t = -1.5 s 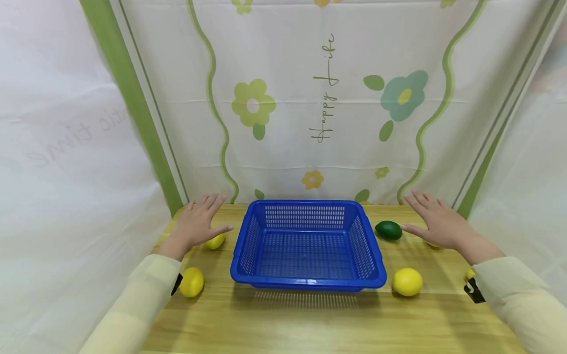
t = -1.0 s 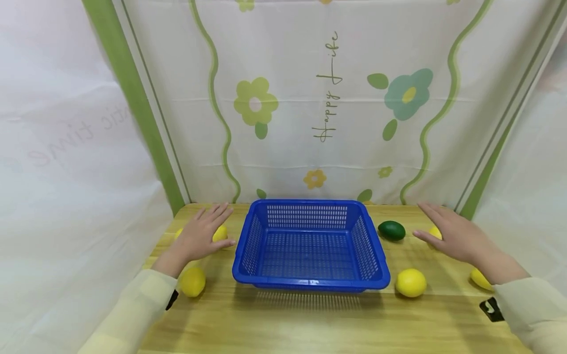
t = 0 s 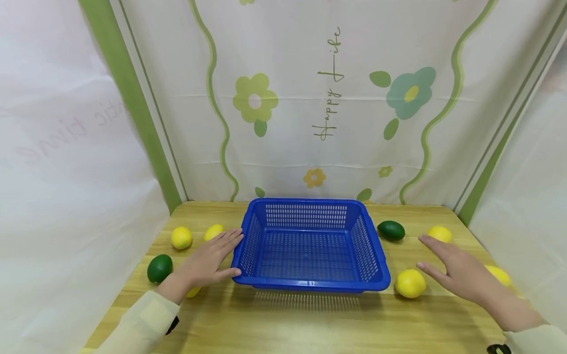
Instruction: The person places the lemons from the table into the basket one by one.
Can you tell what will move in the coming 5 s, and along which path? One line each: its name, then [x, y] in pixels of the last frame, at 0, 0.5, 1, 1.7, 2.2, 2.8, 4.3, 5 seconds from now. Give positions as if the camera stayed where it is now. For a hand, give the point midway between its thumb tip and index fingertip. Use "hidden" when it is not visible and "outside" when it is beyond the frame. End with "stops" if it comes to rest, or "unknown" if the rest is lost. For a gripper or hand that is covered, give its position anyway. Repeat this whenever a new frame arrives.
yellow lemon: [410, 284] [410, 284] [410, 284] [410, 285] [410, 285] [411, 280] [409, 239] [398, 227]
right hand: [421, 254] [411, 276] [406, 289] [407, 289] [407, 288] [409, 284] [408, 240] [397, 230]

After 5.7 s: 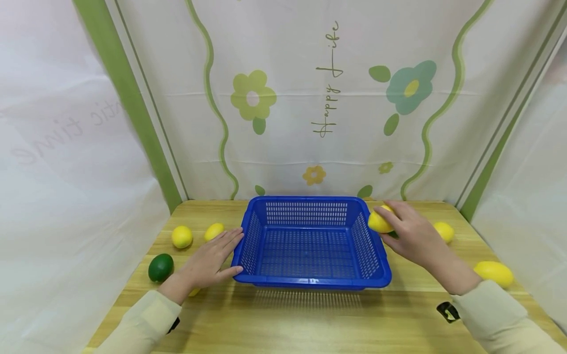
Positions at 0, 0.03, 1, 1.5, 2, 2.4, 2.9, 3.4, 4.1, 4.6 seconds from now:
yellow lemon: [383, 219] [382, 219] [345, 222] [329, 230] [320, 233] [318, 237] [318, 241] [320, 244] [318, 249] [316, 254]
right hand: [379, 223] [378, 223] [343, 228] [325, 236] [316, 238] [314, 241] [315, 245] [316, 249] [316, 249] [316, 244]

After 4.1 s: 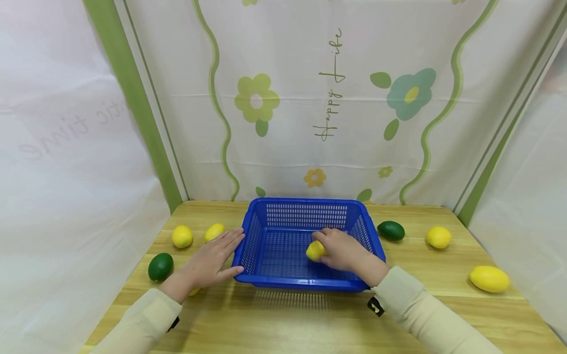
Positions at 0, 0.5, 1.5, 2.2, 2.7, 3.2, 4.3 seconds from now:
right hand: [316, 250] [316, 245] [333, 233] [361, 221] [385, 219] [413, 222] [469, 244]

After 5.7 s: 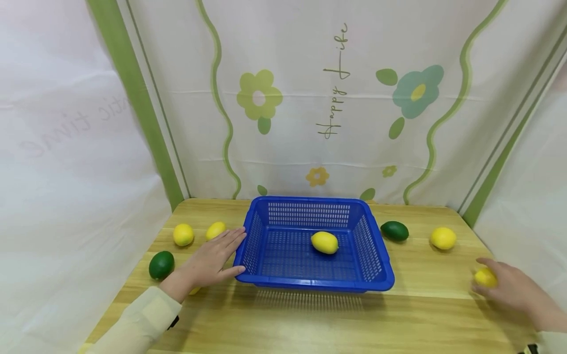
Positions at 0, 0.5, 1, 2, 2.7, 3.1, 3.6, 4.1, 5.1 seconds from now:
yellow lemon: [490, 278] [490, 278] [490, 277] [489, 270] [483, 256] [476, 248] [463, 238] [449, 229] [427, 221]
right hand: [479, 275] [487, 279] [490, 280] [489, 272] [486, 257] [476, 247] [463, 239] [448, 231] [423, 223]

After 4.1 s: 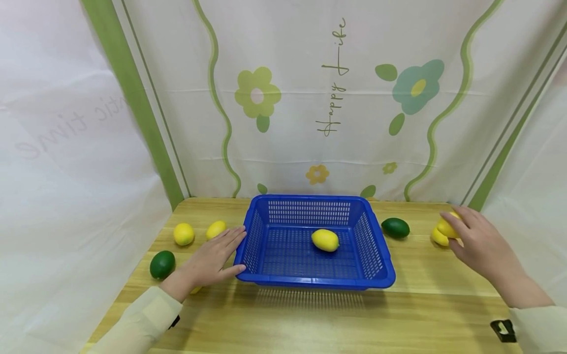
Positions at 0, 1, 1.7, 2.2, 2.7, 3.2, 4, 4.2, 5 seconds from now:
yellow lemon: [450, 225] [427, 217] [405, 215] [388, 215] [370, 218] [355, 224] [342, 234] [341, 236] [342, 245]
right hand: [450, 227] [424, 219] [403, 218] [387, 217] [368, 221] [353, 228] [338, 239] [337, 241] [338, 249]

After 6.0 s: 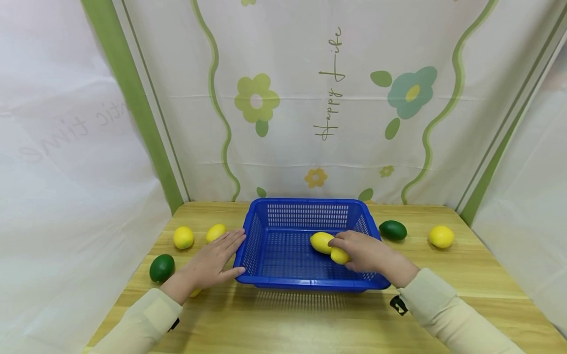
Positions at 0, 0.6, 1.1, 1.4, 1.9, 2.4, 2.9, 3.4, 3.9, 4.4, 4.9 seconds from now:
right hand: [338, 258] [340, 258] [340, 255] [340, 252] [348, 246] [361, 240] [380, 233] [398, 231] [398, 227] [392, 226] [388, 226]

